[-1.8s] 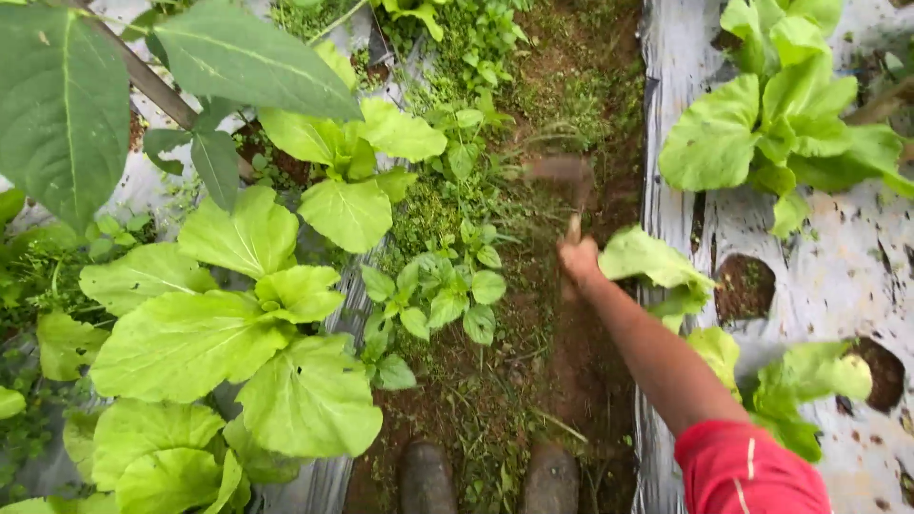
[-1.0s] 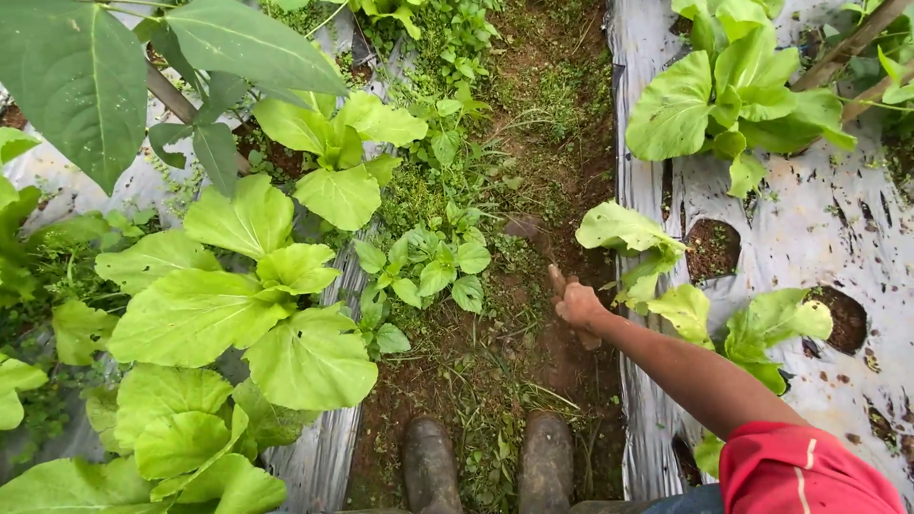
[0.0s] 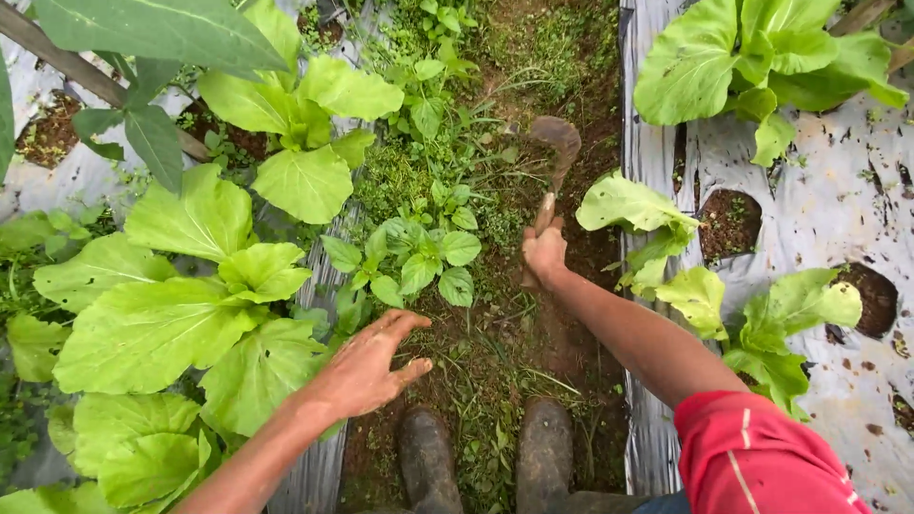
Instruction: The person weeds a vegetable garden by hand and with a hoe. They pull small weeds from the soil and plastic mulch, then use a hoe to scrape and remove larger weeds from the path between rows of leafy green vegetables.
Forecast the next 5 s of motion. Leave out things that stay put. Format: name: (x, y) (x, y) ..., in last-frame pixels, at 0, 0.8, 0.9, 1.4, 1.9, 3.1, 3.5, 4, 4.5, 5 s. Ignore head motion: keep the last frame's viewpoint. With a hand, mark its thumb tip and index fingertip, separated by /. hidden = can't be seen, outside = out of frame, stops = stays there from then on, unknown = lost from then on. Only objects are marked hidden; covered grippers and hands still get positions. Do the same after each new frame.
small hand hoe with wooden handle: (550, 197) (526, 318) (523, 311) (510, 318) (554, 208) (520, 253) (510, 249) (512, 258) stops
flat muddy scrap of debris: hidden hidden hidden hidden hidden (427, 311) (427, 311) (419, 320) (469, 291) (893, 297)
bunch of broad-leaved green weeds: (414, 257) (414, 257) (414, 257) (414, 257) (414, 257) (324, 256) (306, 271) (303, 258) (322, 263) (348, 264)
left hand: (421, 371)/(427, 329) (420, 376)/(423, 324) (422, 375)/(423, 324) (434, 374)/(429, 325) (491, 307)/(457, 272) (367, 287)/(386, 272) (363, 312)/(370, 287) (367, 312)/(375, 284) (374, 319)/(383, 283) (383, 294)/(365, 327)
right hand: (517, 245)/(537, 239) (531, 364)/(540, 352) (534, 365)/(542, 351) (528, 365)/(529, 346) (530, 257)/(546, 247) (503, 292)/(516, 288) (488, 288)/(498, 267) (443, 333)/(425, 322) (473, 301)/(473, 299) (871, 264)/(878, 257)

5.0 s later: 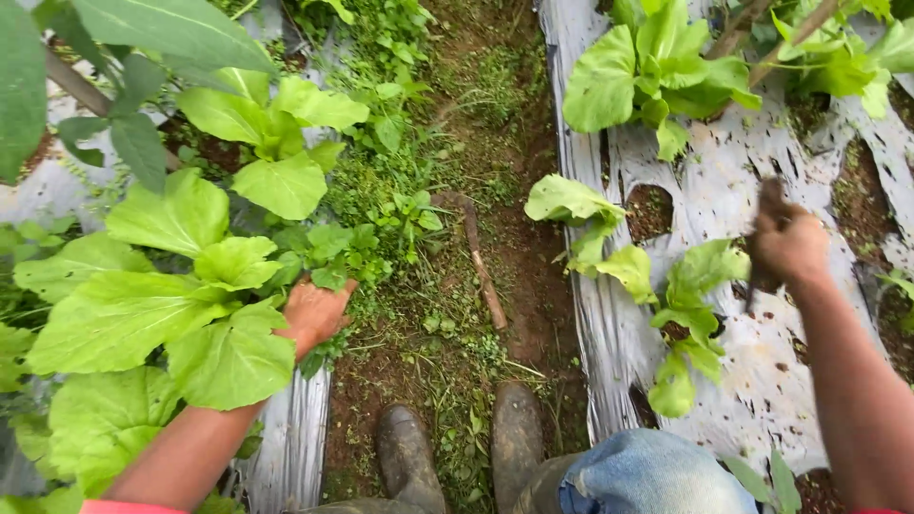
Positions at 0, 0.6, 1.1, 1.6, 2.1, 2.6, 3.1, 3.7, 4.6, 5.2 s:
flat muddy scrap of debris: (765, 240) (832, 303) hidden hidden hidden hidden hidden hidden hidden hidden
bunch of broad-leaved green weeds: (326, 253) (369, 247) (369, 247) (369, 247) (369, 247) (369, 247) (369, 247) (369, 247) (383, 246) (375, 252)
left hand: (358, 285)/(342, 316) (344, 342)/(344, 315) (313, 389)/(307, 375) (333, 338)/(329, 338) (276, 323)/(288, 339) (280, 326)/(290, 341) (318, 324)/(320, 329) (310, 339)/(316, 322) (324, 317)/(304, 311) (321, 318)/(299, 309)
right hand: (753, 224)/(758, 219) (609, 196)/(615, 182) (409, 331)/(406, 333) (381, 326)/(380, 315) (371, 332)/(379, 310) (353, 303)/(379, 293) (360, 352)/(373, 325) (350, 366)/(352, 330) (352, 345)/(370, 302) (349, 363)/(354, 321)

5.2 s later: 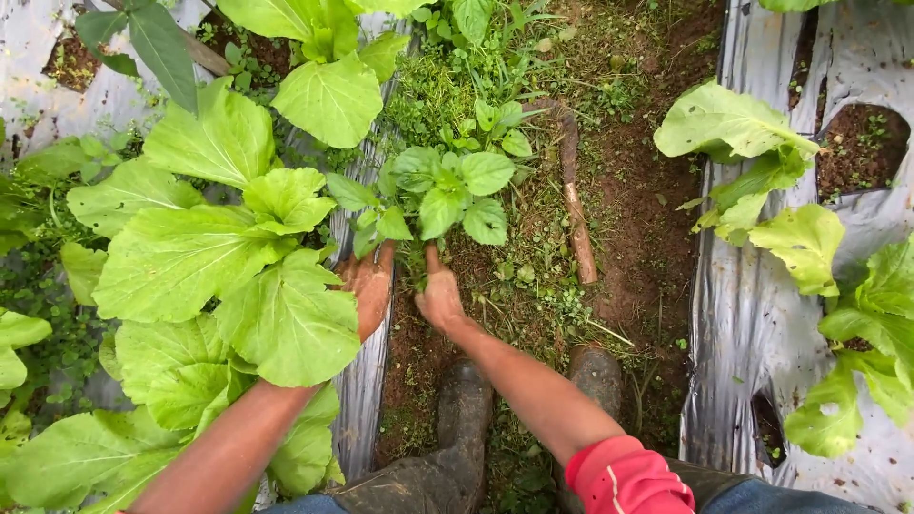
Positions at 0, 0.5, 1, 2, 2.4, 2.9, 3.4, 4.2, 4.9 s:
bunch of broad-leaved green weeds: (448, 188) (462, 184) (469, 169) (480, 133) (472, 128) (468, 126) (497, 156) (533, 153) (532, 153)
left hand: (390, 250)/(369, 235) (396, 257)/(393, 243) (336, 273)/(335, 262) (419, 207)/(425, 200) (460, 242)/(461, 245) (480, 255)/(466, 243) (472, 250)/(461, 250) (449, 220)/(454, 197) (474, 263)/(483, 269)
right hand: (416, 303)/(424, 258) (476, 264)/(483, 241) (451, 255)/(458, 221) (456, 210)/(457, 169) (459, 173)/(480, 144) (455, 211)/(430, 177) (488, 216)/(485, 224) (558, 194)/(542, 199) (562, 185)/(556, 191)

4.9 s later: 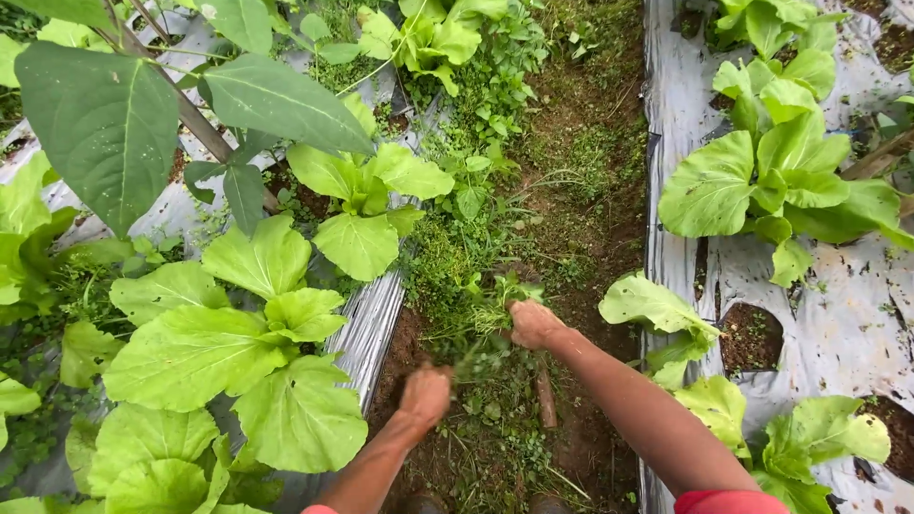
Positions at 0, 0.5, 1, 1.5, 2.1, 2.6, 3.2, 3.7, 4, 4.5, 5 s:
small hand hoe with wooden handle: (541, 364) (541, 364) (541, 364) (541, 364) (541, 364) (541, 364) (510, 348) (507, 362) (521, 346) (518, 354) (522, 367)
bunch of broad-leaved green weeds: (500, 303) (537, 272) (511, 303) (515, 291) (513, 308) (546, 306) (531, 308) (534, 317) (518, 316) (537, 320) (529, 323)
left hand: (441, 393)/(448, 399) (434, 346)/(433, 344) (443, 337)/(444, 335) (496, 427)/(506, 405) (461, 352)/(454, 320) (455, 363)/(452, 350) (442, 366)/(441, 364) (447, 379)/(442, 384) (452, 397)/(454, 401) (460, 427)/(453, 425) (468, 443)/(460, 430)
right hand: (523, 331)/(518, 335) (546, 310)/(546, 281) (530, 339)/(521, 328) (528, 324)/(527, 302) (501, 355)/(495, 320) (532, 354)/(544, 363) (498, 364)/(508, 363) (499, 381)/(512, 363) (506, 375)/(522, 366) (514, 372)/(520, 364) (514, 381)/(522, 370)

